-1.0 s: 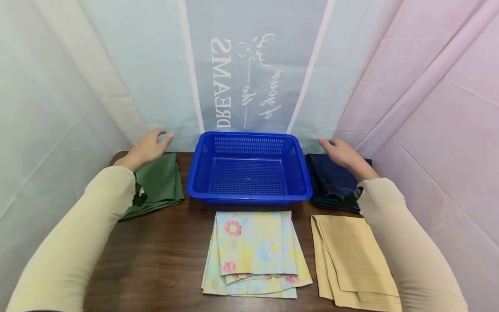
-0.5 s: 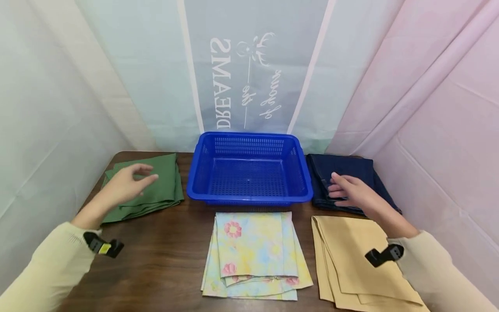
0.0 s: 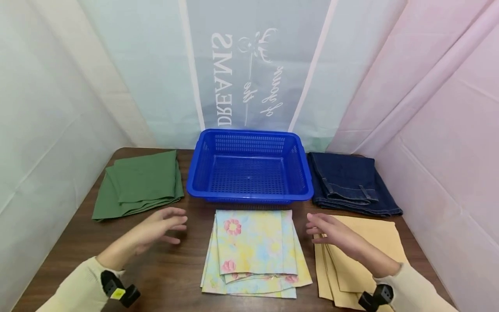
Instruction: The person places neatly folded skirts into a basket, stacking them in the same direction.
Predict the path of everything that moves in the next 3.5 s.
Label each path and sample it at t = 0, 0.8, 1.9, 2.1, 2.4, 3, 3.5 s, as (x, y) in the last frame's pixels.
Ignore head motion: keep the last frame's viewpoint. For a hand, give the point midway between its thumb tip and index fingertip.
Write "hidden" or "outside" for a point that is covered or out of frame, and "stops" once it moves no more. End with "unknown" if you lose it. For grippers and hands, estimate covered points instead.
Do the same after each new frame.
folded pastel floral skirt: (254, 253) (254, 253) (256, 254) (256, 255) (255, 255) (255, 244) (254, 215)
left hand: (186, 217) (216, 234) (229, 238) (226, 239) (225, 242) (222, 229) (220, 198)
right hand: (314, 218) (297, 234) (287, 238) (289, 239) (290, 240) (292, 228) (295, 199)

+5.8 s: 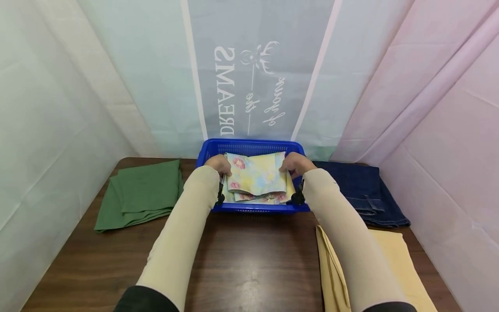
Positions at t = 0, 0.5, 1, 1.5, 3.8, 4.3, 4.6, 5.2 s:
folded pale yellow garment: (371, 271) (371, 271) (371, 271) (371, 271) hidden (343, 274) (328, 271) (298, 269)
left hand: (232, 173) (230, 178) (235, 172) (239, 164) (220, 240) (224, 245) (228, 247) (233, 250)

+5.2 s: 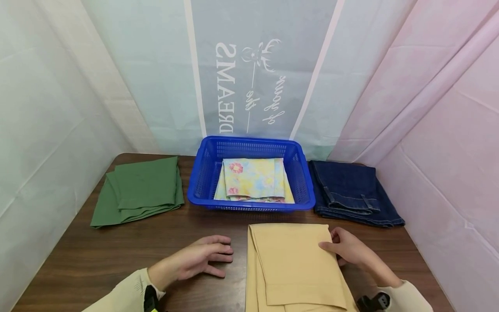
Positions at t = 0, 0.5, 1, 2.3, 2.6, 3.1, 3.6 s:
folded pale yellow garment: (296, 267) (274, 267) (267, 264) (260, 264) (259, 265) (258, 263) (260, 235)
left hand: (232, 248) (233, 245) (238, 241) (232, 245) (233, 250) (230, 242) (227, 212)
right hand: (330, 245) (309, 241) (300, 239) (294, 243) (294, 245) (295, 240) (301, 211)

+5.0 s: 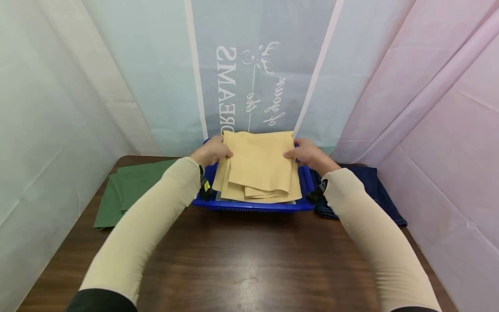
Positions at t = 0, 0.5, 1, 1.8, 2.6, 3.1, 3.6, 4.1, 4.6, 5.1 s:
folded pale yellow garment: (258, 166) (255, 176) stops
folded dark blue denim garment: (356, 193) (356, 193) (356, 193) (356, 193) (356, 193) (354, 193) (357, 208) (359, 227) (354, 250) (340, 261)
left hand: (233, 149) (233, 164) (238, 169) (238, 166) (233, 167) (226, 181) (208, 212) (208, 237) (213, 243) (219, 243)
right hand: (290, 148) (282, 160) (282, 163) (293, 155) (349, 182) (348, 193) (351, 209) (350, 230) (344, 255) (327, 271)

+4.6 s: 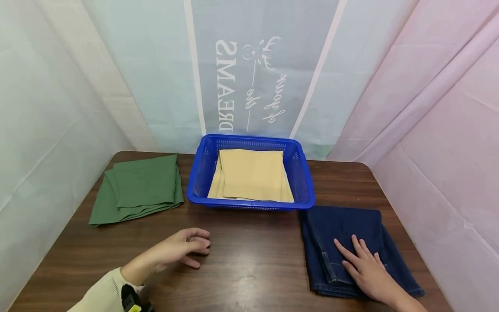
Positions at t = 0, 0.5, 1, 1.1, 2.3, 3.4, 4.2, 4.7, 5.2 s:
folded dark blue denim garment: (353, 252) (338, 263) (315, 264) (311, 263) (262, 261) stops
left hand: (211, 242) (217, 242) (221, 244) (222, 245) (216, 239) (221, 238) (233, 239) (231, 242) (230, 246)
right hand: (341, 255) (324, 270) (300, 269) (294, 268) (242, 267) (300, 241) (287, 246) stops

